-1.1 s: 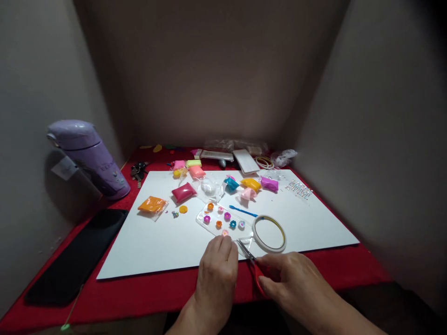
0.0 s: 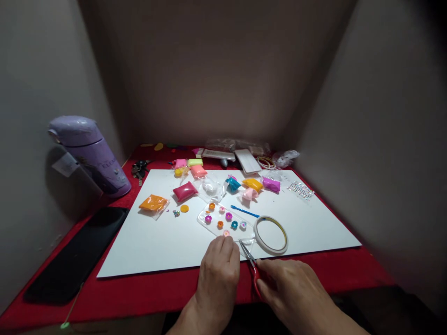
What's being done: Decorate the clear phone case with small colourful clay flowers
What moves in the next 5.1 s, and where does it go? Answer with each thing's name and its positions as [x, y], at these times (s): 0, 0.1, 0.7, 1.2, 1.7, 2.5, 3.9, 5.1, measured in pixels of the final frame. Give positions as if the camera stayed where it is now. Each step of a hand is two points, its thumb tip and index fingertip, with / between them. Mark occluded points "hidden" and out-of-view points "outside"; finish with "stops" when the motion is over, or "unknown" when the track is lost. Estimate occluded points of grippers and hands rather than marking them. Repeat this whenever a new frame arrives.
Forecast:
red-handled scissors: [255, 268] [255, 268] [256, 267] [260, 267] [294, 290] [300, 237] [281, 223] [281, 223]
thin roll of double-sided tape: [270, 234] [270, 234] [270, 234] [270, 234] [270, 234] [297, 225] hidden [306, 214]
right hand: [263, 276]/[261, 282] [263, 276]/[261, 281] [264, 275]/[262, 285] [270, 276]/[260, 271] [304, 297]/[288, 280] [307, 237]/[296, 234] [283, 196]/[278, 197] unknown

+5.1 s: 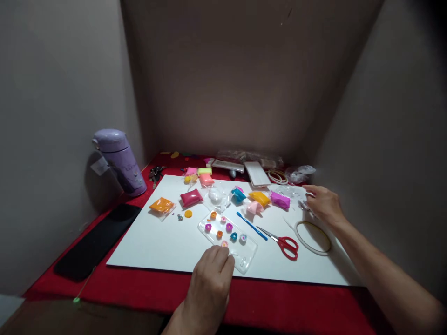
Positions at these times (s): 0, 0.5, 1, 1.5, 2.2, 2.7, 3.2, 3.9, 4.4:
left hand: [225, 263]/[233, 273] [225, 265]/[235, 272] [231, 262]/[239, 265] [230, 262]/[238, 265] [229, 263]/[238, 263] [230, 262]/[236, 268] stops

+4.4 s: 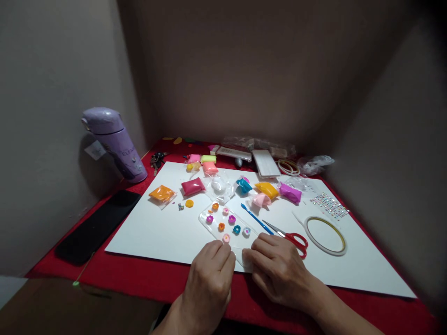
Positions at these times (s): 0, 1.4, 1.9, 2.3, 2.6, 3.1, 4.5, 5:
left hand: [227, 259]/[238, 265] [232, 259]/[240, 262] [235, 257]/[241, 260] [233, 257]/[240, 259] stops

